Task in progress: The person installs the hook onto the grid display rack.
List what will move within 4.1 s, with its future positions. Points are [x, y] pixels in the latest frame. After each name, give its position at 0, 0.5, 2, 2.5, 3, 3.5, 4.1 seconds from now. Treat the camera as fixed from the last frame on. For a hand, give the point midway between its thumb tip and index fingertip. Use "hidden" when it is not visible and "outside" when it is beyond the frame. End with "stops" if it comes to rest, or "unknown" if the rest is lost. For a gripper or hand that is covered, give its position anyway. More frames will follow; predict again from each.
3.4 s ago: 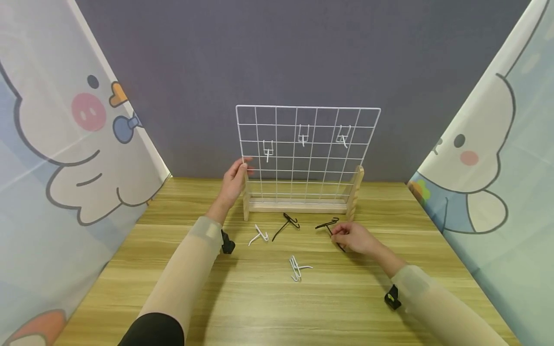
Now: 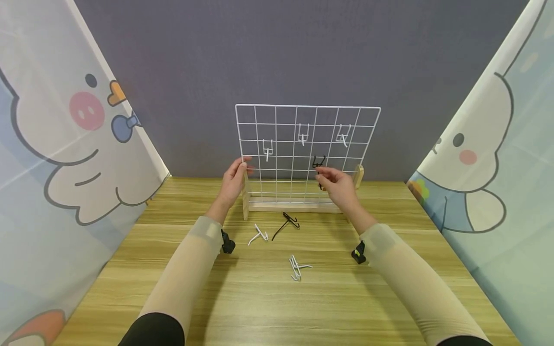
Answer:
right hand: [317, 173] [316, 173] [325, 208] [313, 241] [301, 269] [302, 274] [302, 274]

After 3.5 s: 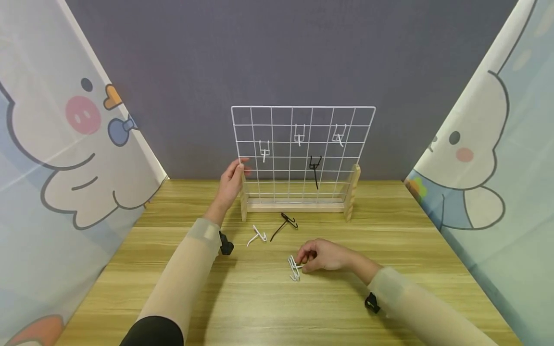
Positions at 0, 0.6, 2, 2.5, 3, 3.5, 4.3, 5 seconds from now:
white metal hook: [295, 267] [295, 267] [321, 225] [345, 193] [358, 163] [362, 137] [358, 134] [358, 135]
right hand: [301, 274] [301, 273] [327, 236] [349, 202] [359, 171] [363, 144] [358, 135] [360, 136]

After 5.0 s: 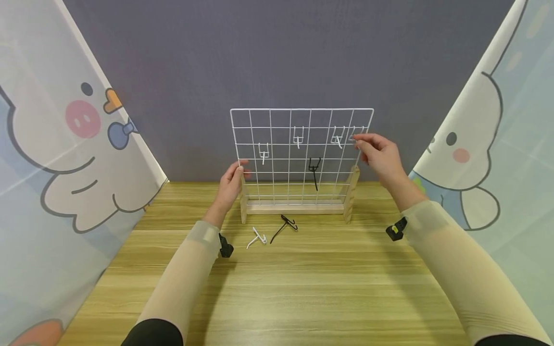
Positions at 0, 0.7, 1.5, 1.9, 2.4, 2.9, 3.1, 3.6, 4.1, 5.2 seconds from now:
black metal hook: [286, 224] [286, 224] [286, 224] [286, 224] [286, 224] [286, 224] [285, 223] [286, 226] [288, 230] [293, 236]
right hand: [358, 137] [366, 151] [330, 202] [314, 217] [299, 228] [295, 231] [294, 232] [296, 230] [297, 230] [301, 232]

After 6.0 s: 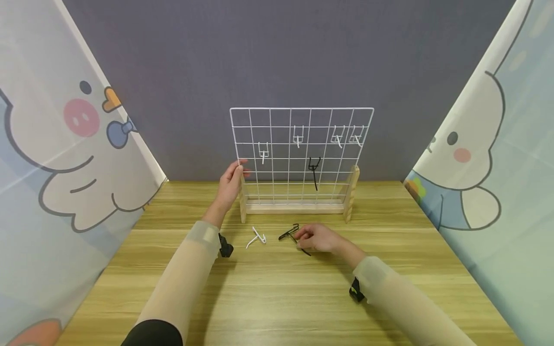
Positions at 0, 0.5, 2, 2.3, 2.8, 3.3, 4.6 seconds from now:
black metal hook: [292, 235] [291, 236] [290, 207] [288, 198] [282, 186] [281, 180] [282, 180]
right hand: [295, 246] [294, 246] [291, 216] [286, 208] [279, 194] [278, 186] [278, 187]

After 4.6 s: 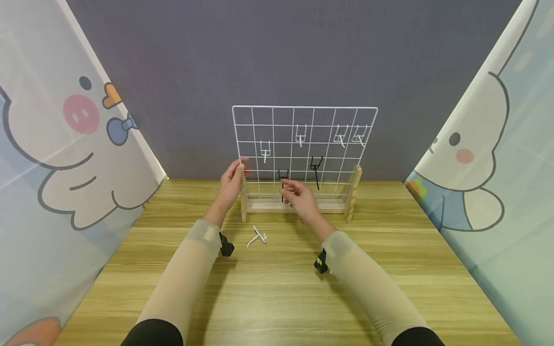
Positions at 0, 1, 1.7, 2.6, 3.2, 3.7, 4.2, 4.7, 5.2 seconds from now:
white metal hook: [259, 235] [259, 235] [259, 235] [257, 235] [273, 239] [281, 242] stops
right hand: [279, 187] [290, 202] [271, 227] [260, 242] [276, 239] [282, 237] [288, 250] stops

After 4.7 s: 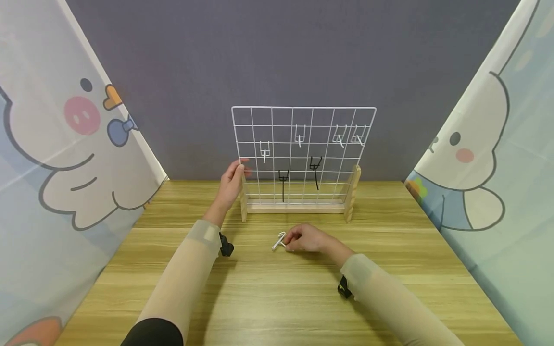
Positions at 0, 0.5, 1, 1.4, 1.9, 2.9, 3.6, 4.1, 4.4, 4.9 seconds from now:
white metal hook: [280, 241] [281, 241] [282, 241] [283, 239] [290, 233] [330, 203] [335, 164] stops
right hand: [284, 252] [285, 251] [286, 250] [287, 249] [294, 244] [334, 211] [336, 171] stops

